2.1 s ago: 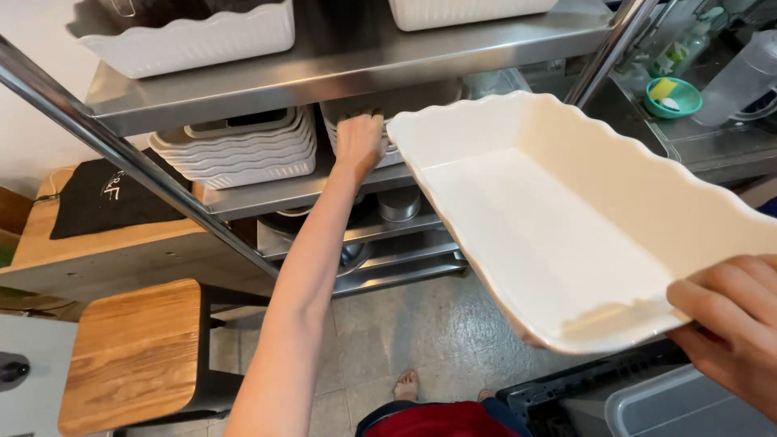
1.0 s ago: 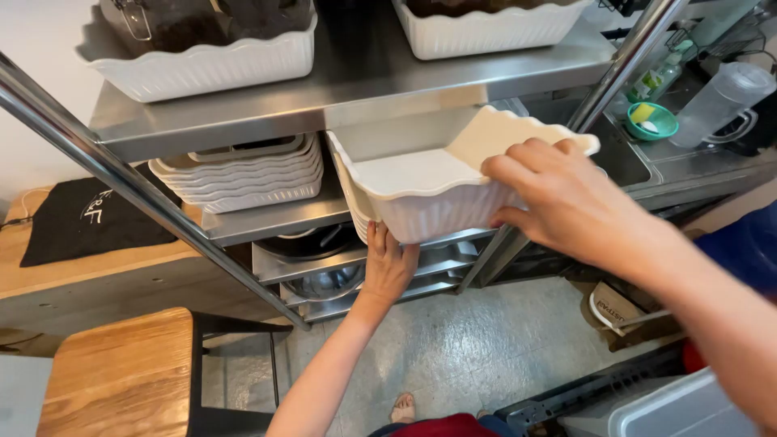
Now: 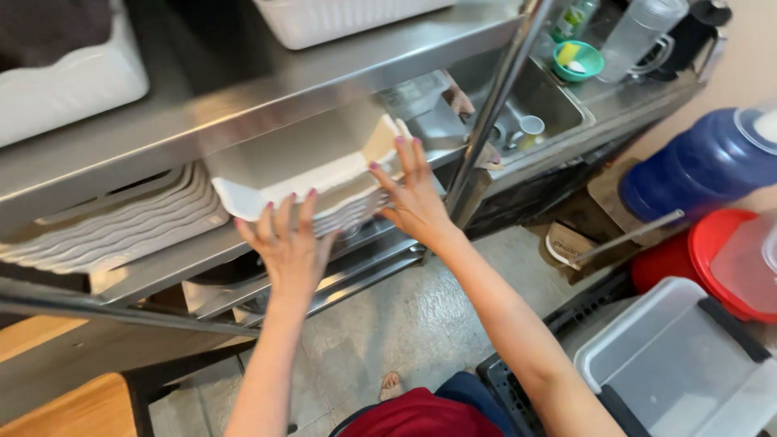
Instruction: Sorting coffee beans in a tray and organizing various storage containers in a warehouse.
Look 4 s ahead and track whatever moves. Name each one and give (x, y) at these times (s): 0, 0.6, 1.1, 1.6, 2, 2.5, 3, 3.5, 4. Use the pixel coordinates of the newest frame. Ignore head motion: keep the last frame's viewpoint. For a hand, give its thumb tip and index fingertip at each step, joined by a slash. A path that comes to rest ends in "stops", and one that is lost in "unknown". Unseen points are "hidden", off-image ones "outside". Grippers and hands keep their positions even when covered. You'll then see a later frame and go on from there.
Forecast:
white scalloped tray: (310, 164) (306, 133) hidden hidden hidden hidden hidden hidden hidden
stack of white scalloped trays: (342, 209) (316, 168) hidden hidden hidden hidden hidden hidden hidden
left hand: (328, 234)/(313, 190) (306, 193)/(261, 162) (498, 285)/(508, 284) (619, 428)/(637, 422) (580, 412)/(618, 413) (594, 382)/(622, 401) (667, 436)/(678, 435) outside outside
right hand: (377, 212)/(367, 168) (342, 202)/(340, 149) (536, 403)/(551, 382) outside outside/(647, 429) (634, 436)/(648, 417) outside outside outside

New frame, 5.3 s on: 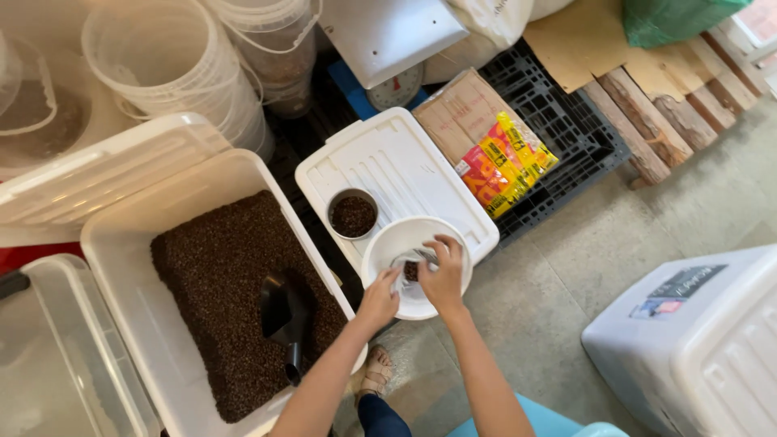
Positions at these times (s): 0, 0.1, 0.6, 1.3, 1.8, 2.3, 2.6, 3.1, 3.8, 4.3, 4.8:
metal cup: (352, 215) (352, 215) (345, 212) (439, 233) (443, 258) (439, 255) (436, 260) (435, 264) (449, 261) (425, 270) (426, 260)
small clear plastic bag of coffee beans: (413, 267) (408, 270) (399, 270) (417, 277) (413, 285) (414, 286) (413, 276) (408, 281) (413, 270) (406, 273) (400, 276)
left hand: (398, 294)/(403, 268) (400, 297)/(404, 277) (397, 292)/(405, 275) (410, 285)/(411, 253) (415, 289)/(415, 249) (416, 286)/(404, 242) (420, 288)/(402, 245) (418, 288)/(401, 243) (412, 286)/(397, 246) (415, 288)/(394, 249) (413, 290)/(391, 256)
right hand: (426, 262)/(424, 247) (397, 231)/(399, 221) (369, 209)/(372, 216) (459, 245)/(460, 240) (457, 269)/(470, 280) (444, 278)/(469, 288) (435, 289)/(460, 295) (434, 292)/(456, 302) (445, 284)/(475, 293) (426, 299)/(449, 295) (421, 285)/(453, 277)

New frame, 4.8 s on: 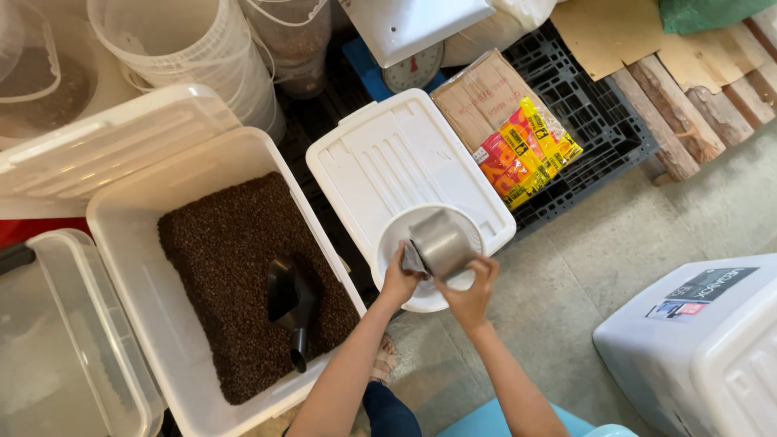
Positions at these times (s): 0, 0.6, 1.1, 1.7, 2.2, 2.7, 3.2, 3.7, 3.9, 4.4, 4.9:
black plastic scoop: (291, 300) (291, 300) (291, 300) (291, 300) (291, 300) (285, 300) (271, 292) (233, 306) (111, 368) hidden hidden
metal cup: (442, 243) (373, 174) (381, 182) stops
small clear plastic bag of coffee beans: (412, 259) (419, 261) (427, 260) (433, 256) (423, 260) (418, 268) stops
large white ribbed bin lid: (112, 152) (112, 152) (112, 152) (112, 152) (112, 152) (50, 155) (70, 156) outside (32, 264) (201, 292) (222, 284)
left hand: (426, 274)/(403, 238) (411, 280)/(405, 250) (413, 280)/(401, 239) (427, 285)/(422, 241) (385, 275)/(384, 232) (32, 198)/outside outside/(3, 141) outside (31, 339)/(28, 314) (225, 417)/(224, 398) (210, 421)/outside
right hand: (435, 269)/(470, 262) (391, 174)/(406, 170) (415, 234)/(413, 230) (431, 268)/(422, 253) (430, 265)/(422, 253) (306, 336)/(326, 313) (283, 325)/(306, 300) (262, 315)/(289, 293) (304, 294)/(292, 279) (334, 326)/(357, 314) (336, 348)/(374, 349)

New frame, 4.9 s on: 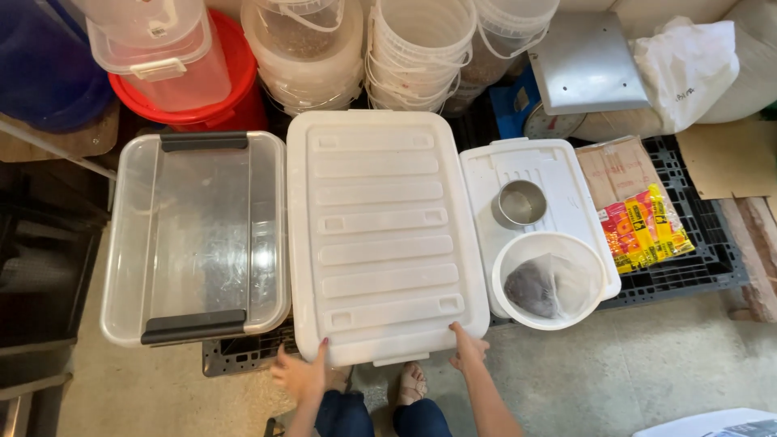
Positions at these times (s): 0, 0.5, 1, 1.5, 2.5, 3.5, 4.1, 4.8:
left hand: (331, 339)/(288, 346) (333, 339)/(313, 343) (333, 341)/(316, 345) (325, 342)/(308, 345) (323, 240)/(310, 198) (377, 293)/(391, 252) (368, 183)/(361, 164) (384, 107)/(355, 104)
right hand: (453, 325)/(477, 342) (468, 320)/(477, 327) (471, 323)/(476, 329) (467, 326)/(477, 332) (438, 329)/(477, 340) (414, 333)/(415, 359) (396, 236)/(430, 230) (385, 221)/(413, 205)

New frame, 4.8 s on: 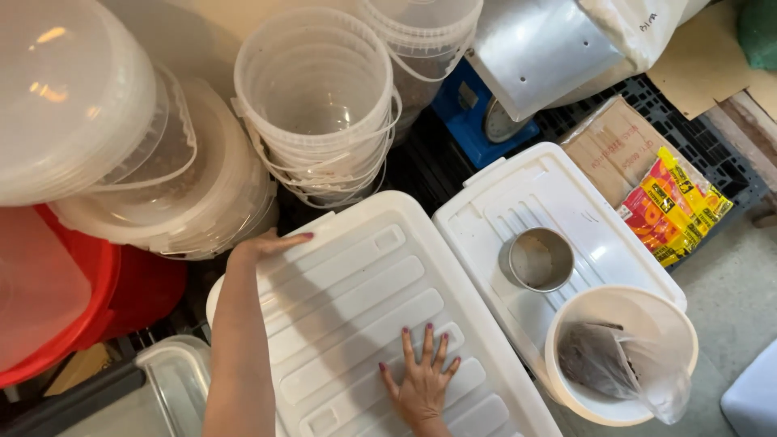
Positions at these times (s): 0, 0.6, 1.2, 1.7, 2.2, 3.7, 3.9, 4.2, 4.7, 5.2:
left hand: (311, 231)/(270, 225) (325, 246)/(294, 216) (432, 343)/(425, 304) outside outside outside unknown
right hand: (379, 365)/(404, 328) (378, 362)/(403, 326) (410, 362)/(402, 334) outside outside outside outside outside unknown

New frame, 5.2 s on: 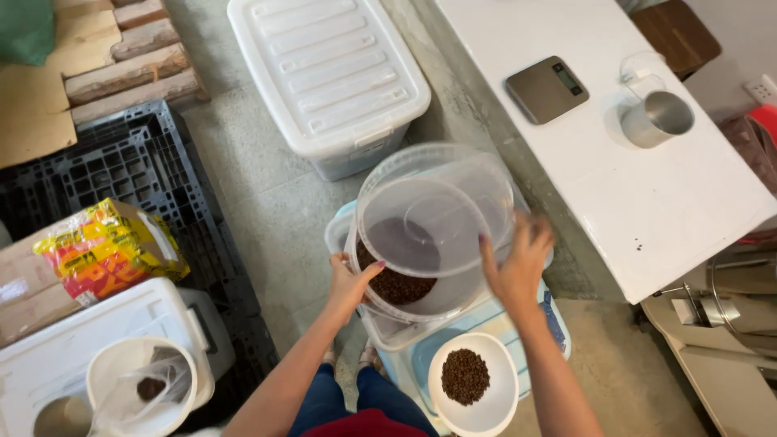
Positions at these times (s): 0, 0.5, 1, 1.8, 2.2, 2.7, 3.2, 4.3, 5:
clear plastic bucket with coffee beans: (413, 252) (404, 242) (396, 249) outside outside outside outside outside outside
round clear plastic lid: (439, 209) (411, 235) (401, 241) outside outside outside outside outside outside
left hand: (386, 259)/(352, 256) (381, 242)/(346, 245) (372, 254)/(345, 256) outside outside outside outside outside outside
right hand: (478, 234)/(508, 215) (446, 238)/(472, 189) (438, 245)/(471, 233) outside outside outside outside outside outside

